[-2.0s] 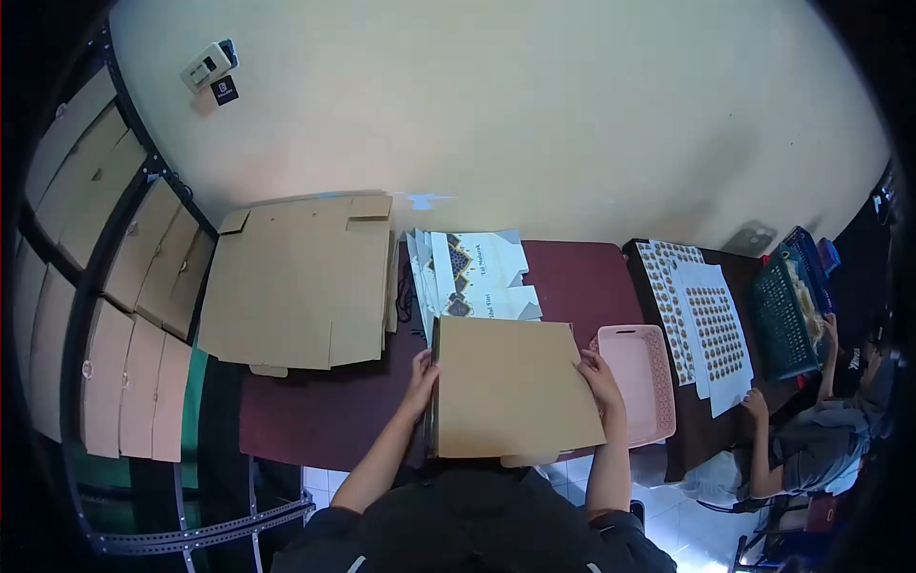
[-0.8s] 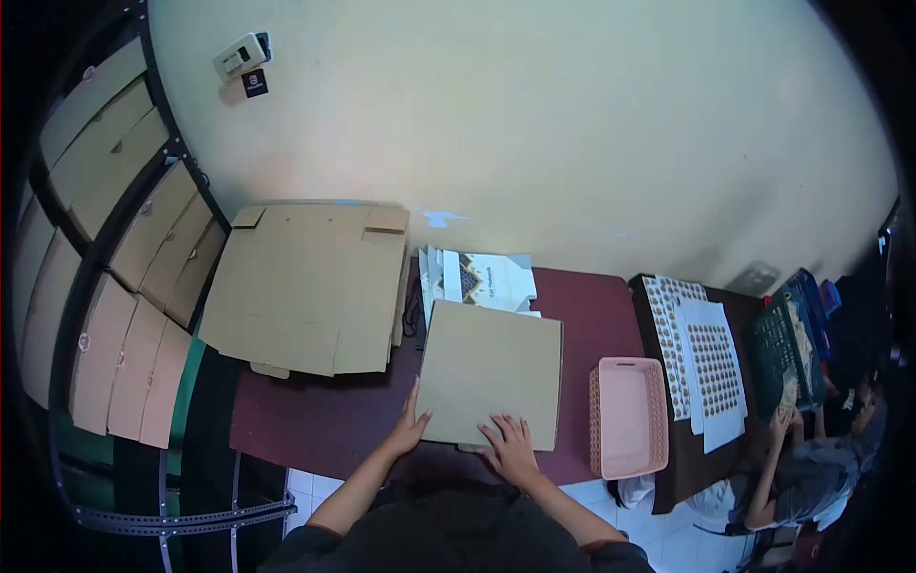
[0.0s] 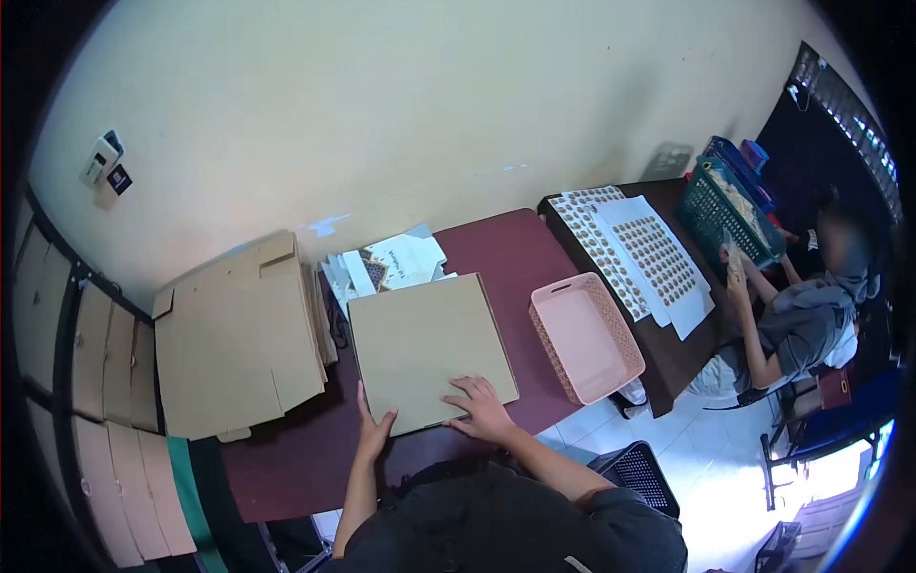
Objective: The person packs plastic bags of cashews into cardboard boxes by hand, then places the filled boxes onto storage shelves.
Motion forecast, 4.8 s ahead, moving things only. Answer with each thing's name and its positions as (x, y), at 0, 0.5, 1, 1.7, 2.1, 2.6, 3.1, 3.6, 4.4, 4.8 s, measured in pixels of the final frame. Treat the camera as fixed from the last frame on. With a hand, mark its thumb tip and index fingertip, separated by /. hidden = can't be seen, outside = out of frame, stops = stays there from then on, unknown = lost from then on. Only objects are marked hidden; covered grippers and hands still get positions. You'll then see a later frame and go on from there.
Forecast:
closed brown cardboard box: (428, 352) (429, 352) (427, 368) (447, 371) stops
round logo sticker: hidden hidden hidden hidden hidden hidden (674, 296) (674, 295) (678, 268) (618, 314)
left hand: (396, 411)/(361, 382) (396, 415)/(360, 383) (395, 443)/(365, 406) (419, 435)/(386, 405) (591, 352)/(594, 317) (666, 328)/(670, 318) (657, 328)/(659, 313) (657, 327)/(658, 315) (675, 276)/(669, 273) (609, 319)/(607, 314)
right hand: (450, 424)/(446, 399) (461, 398)/(466, 370) (514, 397)/(517, 397) (541, 387)/(543, 376) (653, 336)/(655, 325) (675, 310)/(672, 307) (663, 305)/(661, 305) (663, 304)/(662, 303) (677, 281)/(678, 274) (617, 323)/(617, 323)

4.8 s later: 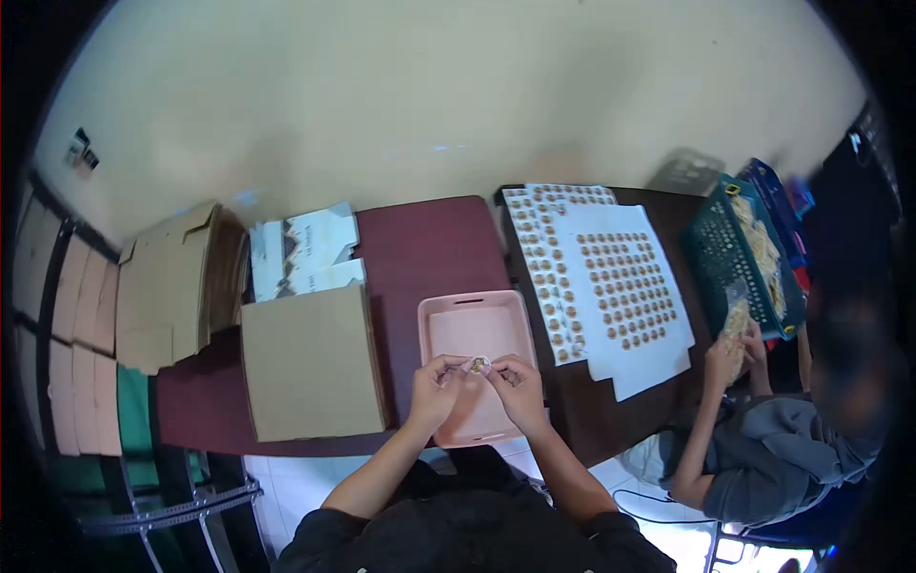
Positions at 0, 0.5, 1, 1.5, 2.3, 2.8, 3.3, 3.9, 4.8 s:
closed brown cardboard box: (312, 364) (312, 364) (315, 365) (314, 366) (320, 353) (236, 466) hidden hidden hidden
round logo sticker: (479, 365) (312, 434) (310, 434) (307, 433) (306, 435) (280, 527) hidden hidden hidden
left hand: (468, 367)/(470, 360) (266, 413)/(279, 409) (300, 425)/(290, 399) (313, 437)/(297, 400) (278, 417)/(249, 395) (258, 541)/(250, 538) unknown
right hand: (485, 373)/(486, 374) (317, 438)/(328, 445) (315, 433)/(321, 444) (325, 430)/(342, 449) (356, 394)/(381, 359) (267, 460)/(257, 426) (158, 571)/(127, 523) unknown

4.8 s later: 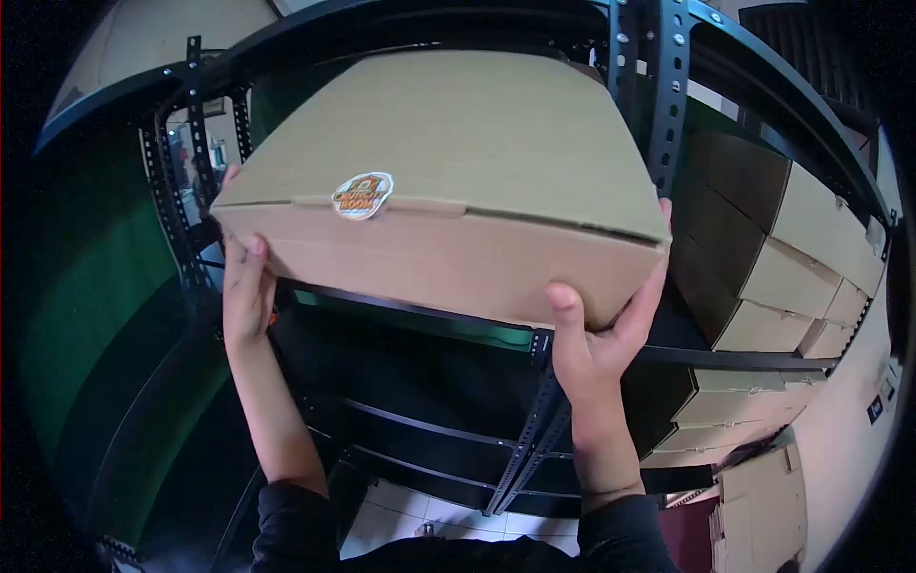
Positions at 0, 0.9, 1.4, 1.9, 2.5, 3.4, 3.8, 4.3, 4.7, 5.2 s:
closed brown cardboard box: (451, 186) (401, 187) (401, 192) (413, 196) (418, 198) (433, 194) (446, 194) (420, 194) (412, 194) (432, 195)
round logo sticker: (362, 195) (416, 152) (439, 155) (429, 154) (438, 155) (430, 152) (430, 152) (417, 154) (434, 156) (467, 155)
closed brown cardboard box: (440, 270) (440, 270) (440, 270) (440, 270) (440, 270) (440, 270) (448, 274) (427, 281) (417, 283) (439, 281)
left hand: (257, 229)/(240, 177) (351, 189)/(336, 150) (355, 181)/(346, 156) (416, 181)/(420, 155) (419, 177)/(429, 150) (358, 239)/(338, 202) (339, 219)/(333, 199) (305, 234)/(304, 211) (303, 223)/(318, 207) (328, 221)/(353, 215)
right hand: (538, 287)/(656, 208) (458, 177)/(440, 135) (465, 175)/(443, 151) (471, 173)/(439, 152) (495, 189)/(438, 164) (504, 275)/(481, 230) (530, 336)/(567, 295) (543, 304)/(563, 285) (530, 244)/(562, 220) (555, 252)/(589, 234)

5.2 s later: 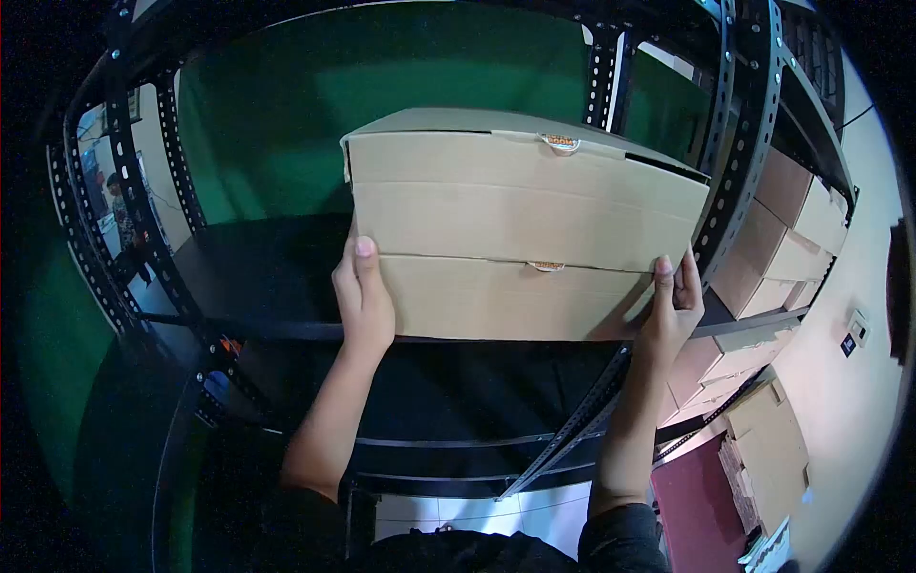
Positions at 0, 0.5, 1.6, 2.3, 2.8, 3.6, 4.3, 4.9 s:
foldable cardboard box blank: (769, 451) (769, 451) (769, 451) (771, 455) (784, 463) hidden hidden outside
left hand: (360, 237)/(378, 223) (371, 238)/(373, 209) (719, 482)/(725, 467) (727, 456)/(724, 472) (731, 465)/(725, 468) (806, 516)/(808, 510) (769, 560)/(772, 547) (733, 566)/(747, 550)
right hand: (664, 260)/(678, 237) (658, 267)/(681, 246) (769, 559)/(792, 554) (749, 502)/(760, 480) (785, 499)/(797, 480) unknown

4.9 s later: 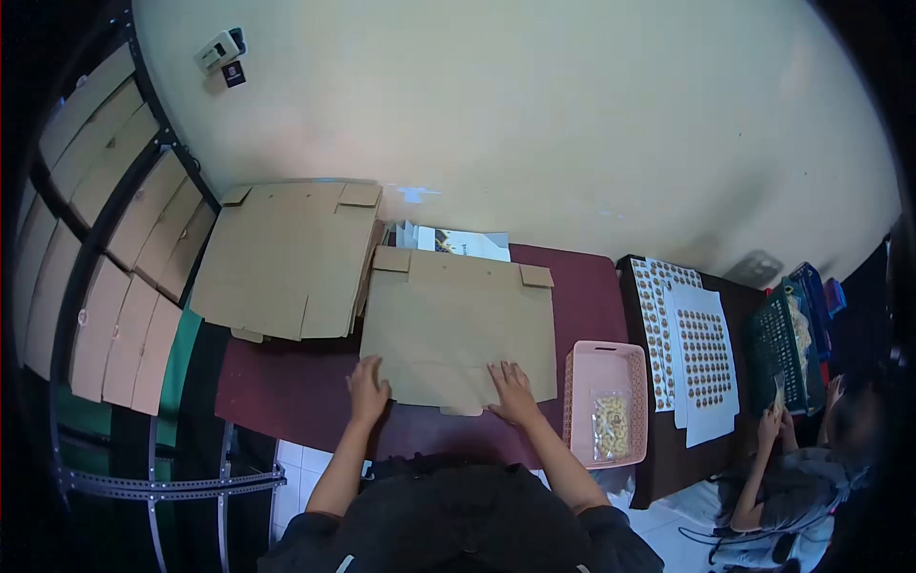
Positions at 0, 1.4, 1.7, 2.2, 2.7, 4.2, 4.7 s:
foldable cardboard box blank: (459, 329) (460, 342) (456, 343) (457, 344) (461, 346) (473, 315) (460, 314)
left hand: (380, 380)/(367, 354) (428, 446)/(429, 412) (410, 450)/(410, 419) (412, 433)/(397, 409) (416, 449)/(399, 416) (405, 408)/(412, 382) (404, 398)/(409, 370)
right hand: (488, 406)/(490, 365) (532, 396)/(552, 392) (534, 411)/(556, 404) (516, 410)/(516, 409) (616, 316)/(606, 308) (534, 438)/(520, 436) (550, 414)/(549, 415)

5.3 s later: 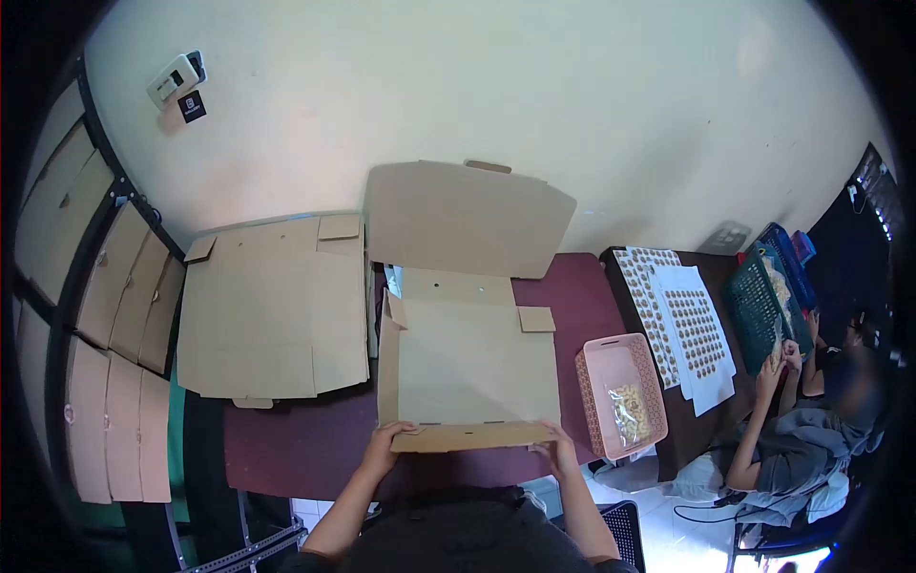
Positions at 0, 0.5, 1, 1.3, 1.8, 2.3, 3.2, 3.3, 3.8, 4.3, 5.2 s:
foldable cardboard box blank: (467, 344) (470, 363) (475, 376) (470, 375) (472, 360) (473, 352) (474, 342) (473, 344) stops
left hand: (412, 443)/(415, 430) (408, 461)/(421, 446) (422, 478)/(439, 463) (422, 478)/(435, 460) (434, 454)/(431, 433) (440, 445)/(446, 424) (422, 348)/(430, 329) (420, 344)/(424, 331) (425, 315)/(420, 314) (426, 321)/(425, 320) (397, 355)/(406, 346)
right hand: (549, 433)/(541, 426) (548, 443)/(572, 437) (565, 427)/(559, 431) (560, 441)/(548, 450) (543, 435)/(565, 405) (519, 441)/(510, 438) (554, 346)/(546, 317) (548, 345)/(539, 318) (533, 339)/(525, 315) (517, 321)/(518, 316) (555, 342)/(554, 337)

